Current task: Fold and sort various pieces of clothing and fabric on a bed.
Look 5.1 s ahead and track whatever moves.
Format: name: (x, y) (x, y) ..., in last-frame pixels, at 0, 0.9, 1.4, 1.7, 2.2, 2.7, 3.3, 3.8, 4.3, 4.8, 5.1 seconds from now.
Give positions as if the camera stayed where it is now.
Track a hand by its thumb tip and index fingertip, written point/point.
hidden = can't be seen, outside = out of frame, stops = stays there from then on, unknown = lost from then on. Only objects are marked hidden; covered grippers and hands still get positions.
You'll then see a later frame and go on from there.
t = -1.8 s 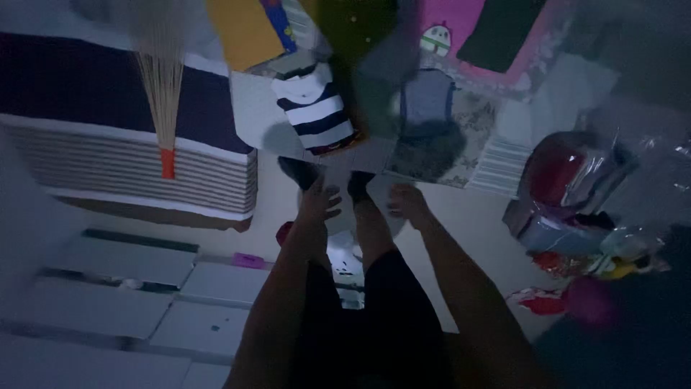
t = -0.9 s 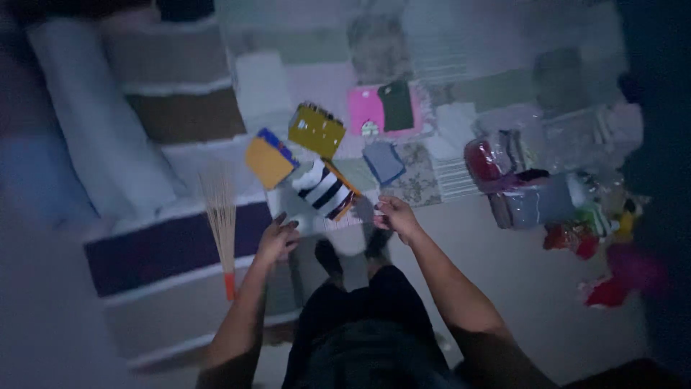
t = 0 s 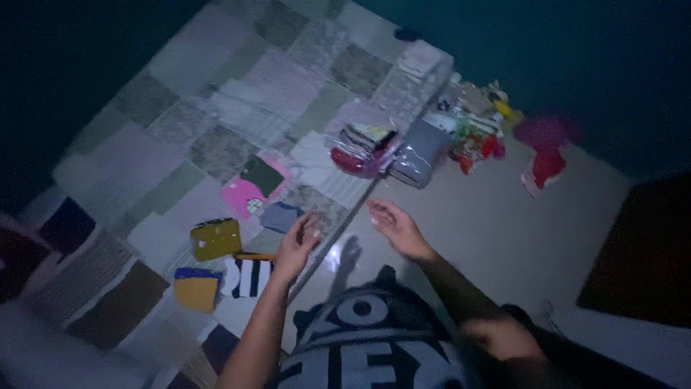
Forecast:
pale yellow garment: (376, 130) (376, 130) (376, 130) (376, 130) (376, 130) (376, 130) (376, 130) (376, 130) (396, 97) (394, 107) (389, 109)
left hand: (316, 233)/(311, 213) (401, 165)/(403, 147) (419, 136)/(418, 117) (443, 119)/(432, 105) (458, 155)/(436, 147) (404, 155)/(387, 143) (371, 160)/(359, 149) (385, 150)/(375, 149) (410, 144)/(402, 142) (403, 156)/(399, 156) (400, 155)/(393, 155)
right hand: (374, 221)/(371, 200) (443, 168)/(442, 158) (466, 146)/(464, 133) (502, 118)/(494, 101) (497, 105)/(475, 90) (446, 111)/(435, 101) (440, 112)/(435, 125) (435, 112)/(432, 110) (408, 124)/(403, 116) (409, 128)/(410, 129) (402, 130)/(405, 137)

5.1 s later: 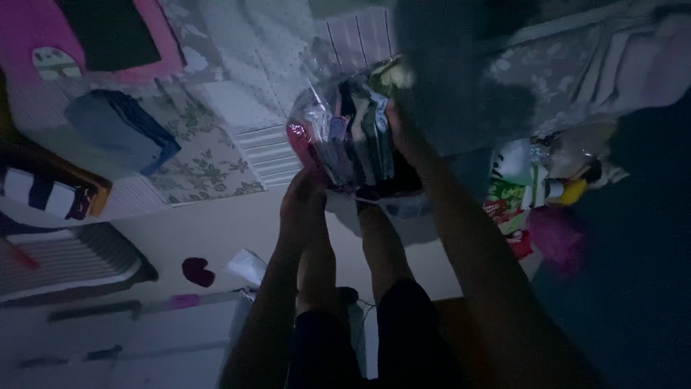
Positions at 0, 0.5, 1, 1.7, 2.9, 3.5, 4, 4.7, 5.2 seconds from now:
clear plastic clothes bag: (329, 132) (329, 132) (324, 131) (328, 121) (326, 132) (326, 128) (327, 126) (328, 121) (321, 156)
stack of folded clothes: (363, 134) (363, 134) (363, 134) (370, 124) (356, 139) (360, 127) (362, 129) (385, 129) (306, 297)
pale yellow garment: (392, 76) (392, 76) (392, 76) (392, 76) hidden hidden hidden hidden (364, 209)
light blue patterned garment: (380, 124) (380, 124) (380, 124) (388, 114) hidden hidden hidden hidden (335, 232)
left hand: (320, 188)/(314, 168) (322, 183)/(320, 166) (331, 169)/(328, 150) (324, 164)/(319, 141) (329, 159)/(320, 147) (351, 176)/(336, 149) (350, 170)/(333, 143) (338, 171)/(326, 147) (349, 275)/(286, 216)
right hand: (392, 99)/(389, 106) (390, 96)/(389, 93) (396, 98)/(392, 99) (415, 74)/(435, 65) (349, 139)/(366, 113) (345, 132)/(354, 117) (347, 133)/(385, 92) (399, 117)/(437, 89) (342, 286)/(444, 213)

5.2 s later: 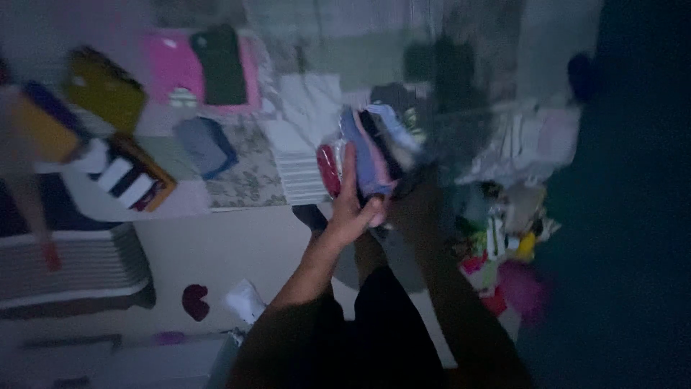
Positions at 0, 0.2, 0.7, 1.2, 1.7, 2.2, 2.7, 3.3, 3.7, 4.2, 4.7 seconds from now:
stack of folded clothes: (380, 149) (315, 172) outside outside outside outside outside outside outside outside outside
pale yellow garment: (408, 117) (366, 143) (98, 263) outside outside outside outside outside outside outside (4, 167)
light blue patterned garment: (393, 128) (302, 125) outside outside outside outside outside outside outside outside outside
left hand: (382, 193)/(350, 148) (306, 188)/(322, 180) outside/(38, 307) outside outside outside outside outside outside outside outside
right hand: (386, 177)/(444, 136) (297, 295)/(327, 216) outside outside outside outside outside outside outside outside outside

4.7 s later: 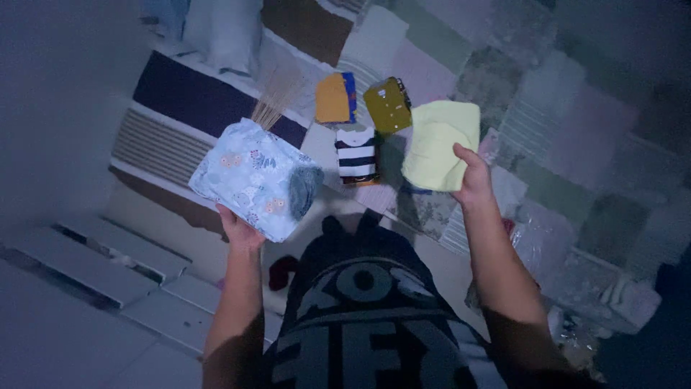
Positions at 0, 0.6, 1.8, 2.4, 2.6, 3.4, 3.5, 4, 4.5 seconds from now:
stack of folded clothes: (256, 180) (240, 157) (302, 120) (335, 124) (348, 139) (385, 173) (390, 172) (381, 151) (374, 142)
pale yellow garment: (441, 145) (385, 102) (342, 104) stops
light blue patterned garment: (256, 178) (245, 163) (314, 131) (363, 98) (375, 109) (404, 165) (411, 161) (415, 134) (418, 114)
left hand: (218, 206)/(245, 175) (199, 179)/(222, 157) (259, 131)/(286, 126) (316, 141)/(343, 129) (333, 147)/(357, 140) (357, 172)/(386, 167) (369, 172)/(396, 175) (374, 162)/(386, 153) (375, 155)/(385, 145)
right hand: (458, 146)/(446, 130) (395, 103)/(387, 97) (346, 82)/(347, 81) (338, 164)/(347, 123) (345, 185)/(360, 140) (443, 202)/(450, 193) (426, 208)/(442, 199) (405, 169)/(415, 159) (389, 162)/(401, 141)

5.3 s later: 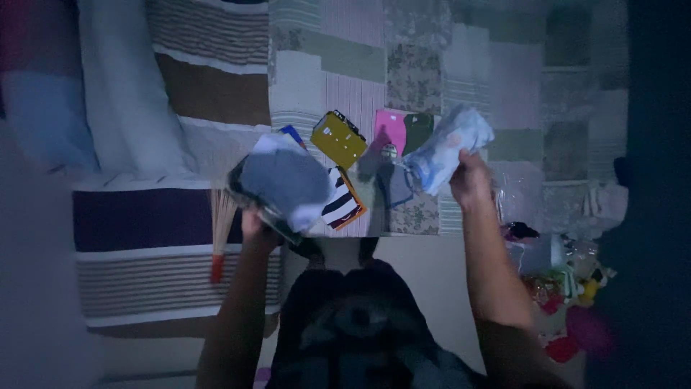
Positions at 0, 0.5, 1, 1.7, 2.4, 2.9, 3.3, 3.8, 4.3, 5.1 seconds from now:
stack of folded clothes: (281, 186) (282, 207) (297, 210) (323, 178) (293, 206) (276, 188) (291, 199) (257, 232) (203, 240) (209, 194)
light blue patterned garment: (448, 149) (415, 81) (373, 76) stops
lavender garment: (283, 179) (281, 209) (294, 212) (331, 164) (335, 178) (274, 209) (284, 215) (357, 146) (302, 141) (261, 143)
green striped garment: (259, 211) (262, 236) (282, 242) (305, 209) (290, 220) (274, 163) (289, 174) (256, 232) (202, 239) (206, 193)
left hand: (253, 201)/(270, 190) (252, 227)/(267, 211) (270, 229)/(283, 211) (294, 196)/(315, 172) (273, 214)/(295, 195) (248, 220)/(286, 193) (289, 239)/(291, 213) (224, 261)/(241, 234) (171, 270)/(187, 245) (178, 222)/(204, 203)
right hand: (460, 148)/(455, 141) (426, 85)/(422, 84) (395, 173)/(395, 173) (361, 171)/(375, 137) (356, 182)/(354, 152) (333, 318)/(303, 318) (311, 297)/(292, 257) (375, 138)/(361, 132) (300, 138)/(296, 133) (300, 141)/(302, 139)

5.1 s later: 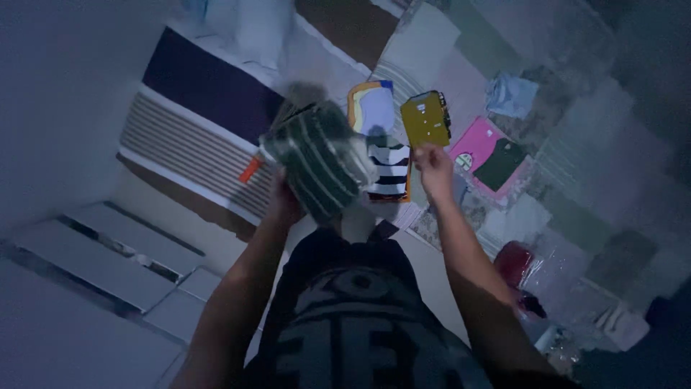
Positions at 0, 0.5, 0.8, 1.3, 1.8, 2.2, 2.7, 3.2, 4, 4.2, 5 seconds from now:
stack of folded clothes: (318, 160) (395, 183) (391, 220) (298, 197) (268, 186) (317, 173) (374, 201) (423, 257) (403, 239) (396, 242) (394, 251)
green striped garment: (318, 160) (403, 169) (424, 196) (434, 143) (369, 126) stops
beige shorts: hidden hidden (385, 223) (298, 196) (268, 184) (317, 172) (399, 206) (579, 253) (428, 311) (425, 314) (510, 299)
left hand: (284, 171)/(309, 163) (360, 198)/(392, 197) (375, 229)/(402, 218) (276, 210)/(294, 197) (243, 203)/(270, 193) (289, 186)/(311, 176) (358, 212)/(405, 216) (408, 259)/(432, 249) (392, 280)/(415, 253) (391, 280)/(416, 258) (388, 262)/(395, 254)
right hand: (417, 153)/(417, 150) (392, 245)/(398, 227) (440, 226)/(434, 228) (440, 144)/(434, 139) (405, 130)/(401, 129) (388, 164)/(385, 158) (384, 274)/(398, 252) (641, 271)/(606, 242) (456, 378)/(450, 384) (444, 385)/(441, 377) (531, 338)/(536, 327)

